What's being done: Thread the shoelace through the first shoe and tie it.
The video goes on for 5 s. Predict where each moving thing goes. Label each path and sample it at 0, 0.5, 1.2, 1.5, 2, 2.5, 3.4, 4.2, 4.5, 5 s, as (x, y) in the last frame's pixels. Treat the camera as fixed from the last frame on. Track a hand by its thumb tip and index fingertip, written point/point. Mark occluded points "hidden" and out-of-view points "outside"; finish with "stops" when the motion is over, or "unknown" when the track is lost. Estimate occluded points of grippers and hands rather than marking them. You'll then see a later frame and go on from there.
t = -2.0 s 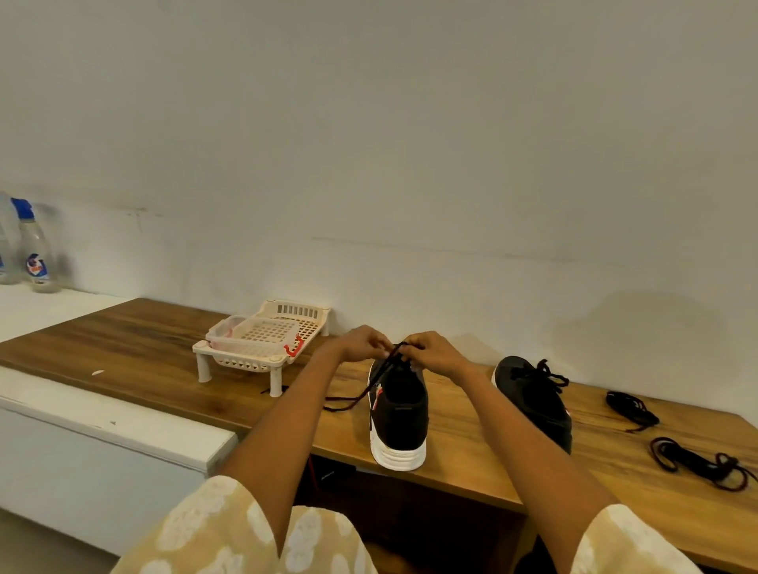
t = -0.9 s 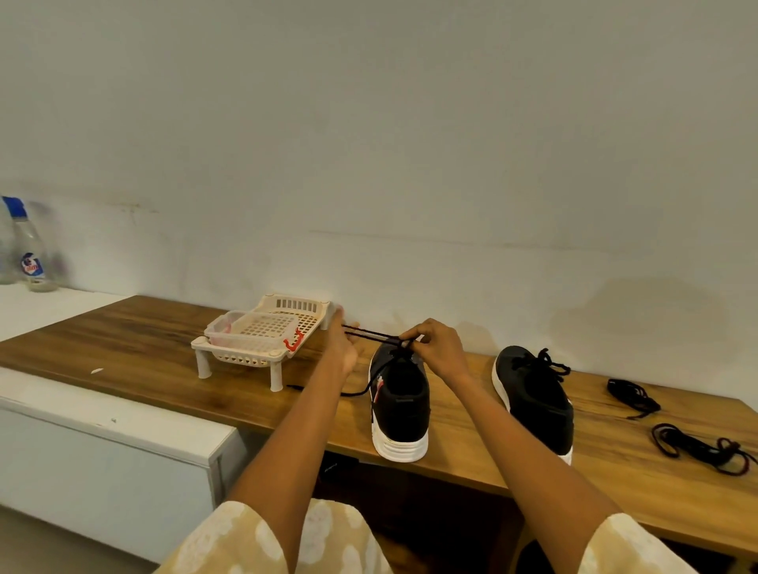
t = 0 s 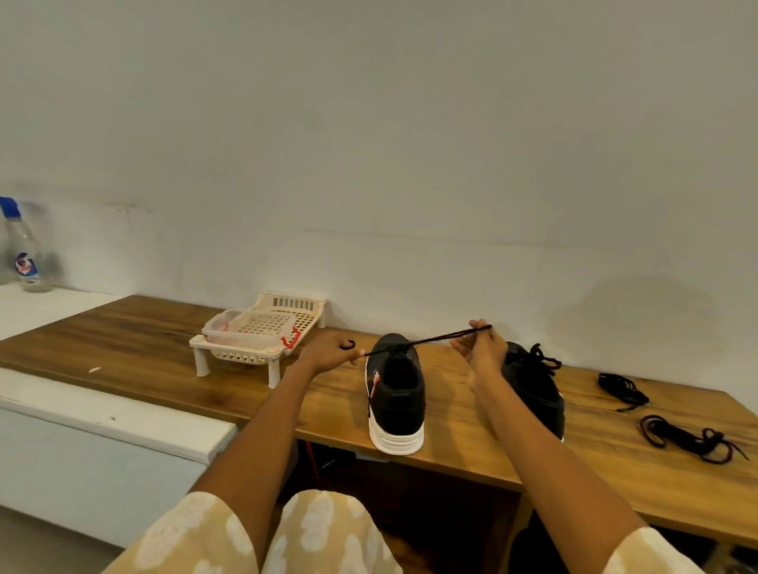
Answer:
black shoelace: (409, 344) (400, 353) (404, 349) (404, 353) (435, 336) (419, 353) (405, 356) (407, 356) (415, 351) (413, 344)
black sneaker with white sole: (396, 396) (396, 396) (396, 396) (396, 396) (396, 396) (396, 396) (396, 396) (399, 408) (400, 412) (404, 407)
left hand: (364, 350)/(354, 366) (394, 331)/(373, 317) (394, 344)/(403, 351) (384, 353)/(401, 353) (403, 348)/(405, 354) (405, 347)/(406, 356) (402, 351)/(406, 356) (398, 350)/(402, 347) (403, 352)/(410, 347) (405, 345)/(407, 340)
right hand: (483, 326)/(470, 325) (422, 353)/(414, 356) (412, 340)/(413, 347) (418, 348)/(419, 353) (498, 286)/(490, 300) (415, 335)/(424, 355) (408, 353)/(406, 352) (404, 349)/(402, 351) (423, 328)/(422, 332) (413, 349)/(409, 354)

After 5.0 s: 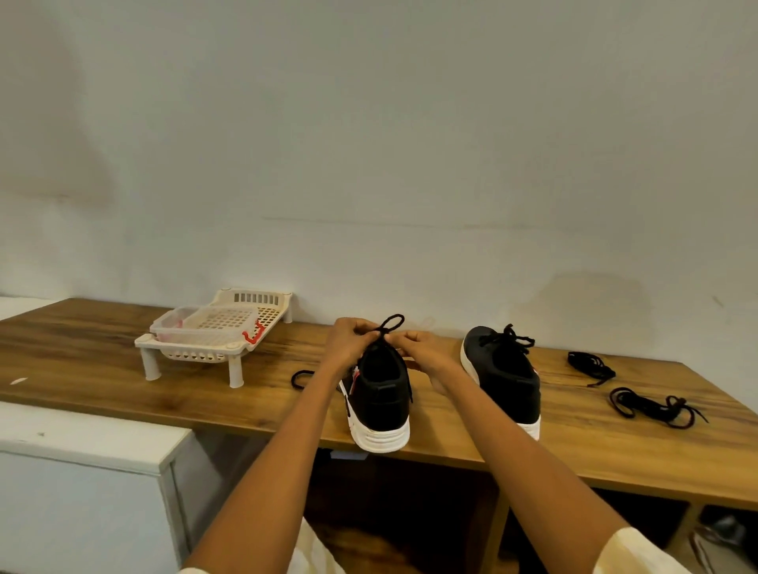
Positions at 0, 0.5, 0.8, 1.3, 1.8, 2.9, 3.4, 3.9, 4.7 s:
right hand: (385, 335)/(381, 341) (392, 329)/(387, 337) (398, 329)/(404, 323) (394, 322)/(389, 322) (401, 309)/(394, 318) (412, 329)/(407, 334) (408, 338)/(410, 345) (411, 328)/(413, 339) (427, 294)/(416, 311)

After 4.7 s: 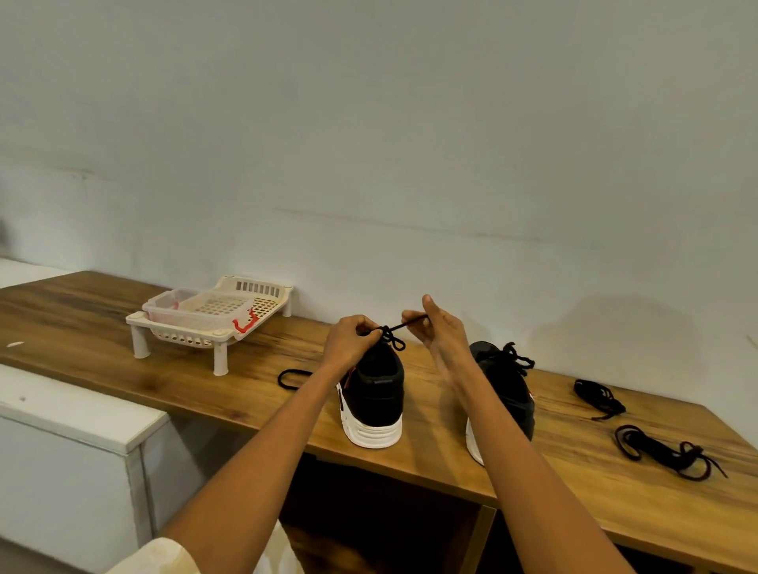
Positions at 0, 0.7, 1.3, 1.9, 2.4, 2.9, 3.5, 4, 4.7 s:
right hand: (422, 299)/(409, 316) (394, 342)/(392, 343) (392, 328)/(384, 331) (401, 328)/(394, 327) (402, 344)/(407, 362) (448, 295)/(440, 303) (392, 333)/(391, 329) (383, 336)/(391, 336) (386, 326)/(379, 327)

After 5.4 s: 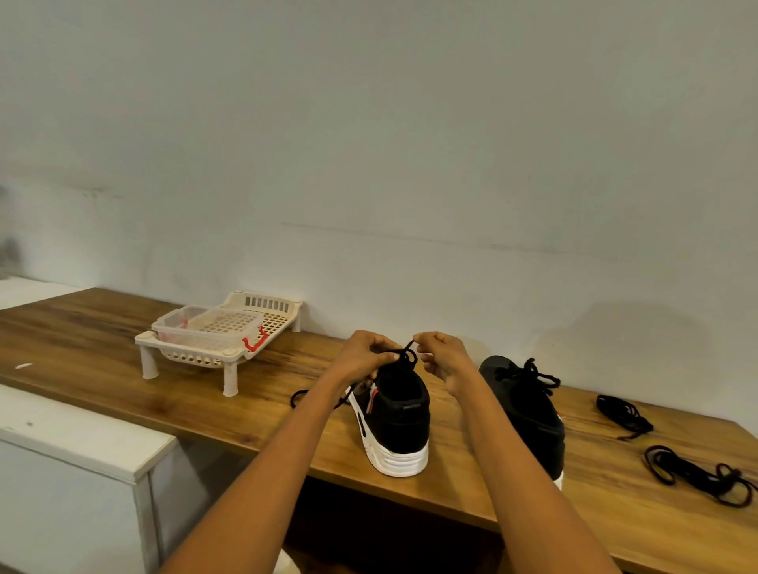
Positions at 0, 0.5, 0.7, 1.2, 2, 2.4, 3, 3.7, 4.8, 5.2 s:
black shoelace: (405, 353) (406, 354) (406, 352) (406, 351) (407, 354) (399, 351) (372, 335) (397, 354) (389, 355) (384, 360)
left hand: (395, 354)/(400, 350) (397, 350)/(397, 346) (397, 351)/(397, 346) (397, 352)/(397, 347) (398, 351)/(399, 347) (398, 348)/(399, 345) (326, 285)/(343, 304) (391, 351)/(400, 342) (391, 337)/(393, 341) (389, 344)/(391, 349)
right hand: (414, 339)/(415, 343) (406, 336)/(410, 355) (410, 360)/(413, 352) (409, 354)/(414, 345) (419, 340)/(413, 333) (395, 355)/(393, 345) (403, 354)/(397, 352) (402, 351)/(394, 355) (398, 347)/(402, 345) (397, 349)/(399, 347)

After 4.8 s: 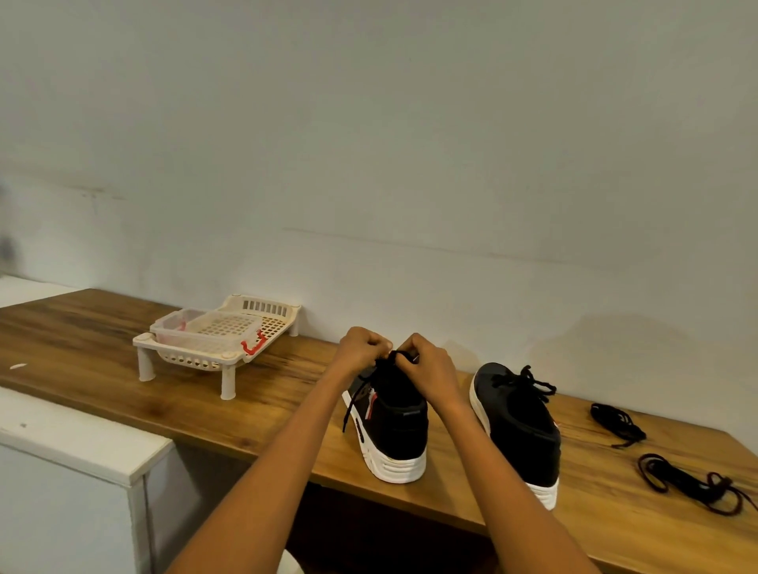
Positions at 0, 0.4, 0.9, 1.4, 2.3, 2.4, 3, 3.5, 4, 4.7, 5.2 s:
left hand: (390, 343)/(392, 347) (388, 350)/(389, 355) (362, 318)/(355, 334) (384, 367)/(373, 374) (364, 335)/(362, 361) (374, 353)/(374, 360) (368, 342)/(369, 347) (368, 338)/(376, 351) (375, 350)/(373, 349) (370, 381)/(359, 401) (370, 369)/(381, 354)
right hand: (397, 352)/(400, 351) (396, 355)/(397, 353) (388, 357)/(394, 355) (388, 357)/(391, 354) stops

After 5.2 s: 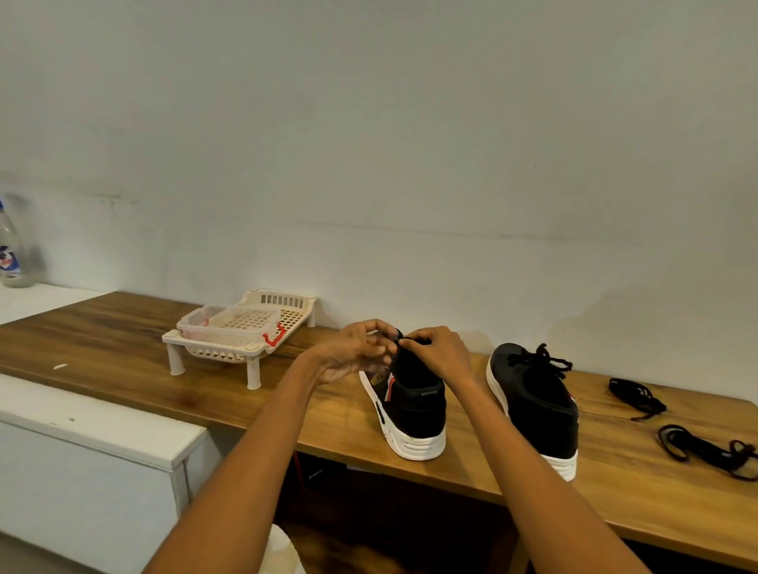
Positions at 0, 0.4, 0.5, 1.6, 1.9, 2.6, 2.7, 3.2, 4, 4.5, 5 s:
left hand: (388, 353)/(398, 339) (400, 354)/(406, 350) (408, 340)/(411, 335) (407, 329)/(412, 324) (404, 331)/(401, 334) (396, 328)/(398, 338) (393, 323)/(396, 330) (402, 335)/(394, 341) (399, 340)/(399, 338) (409, 348)/(403, 346) (399, 346)/(394, 353)

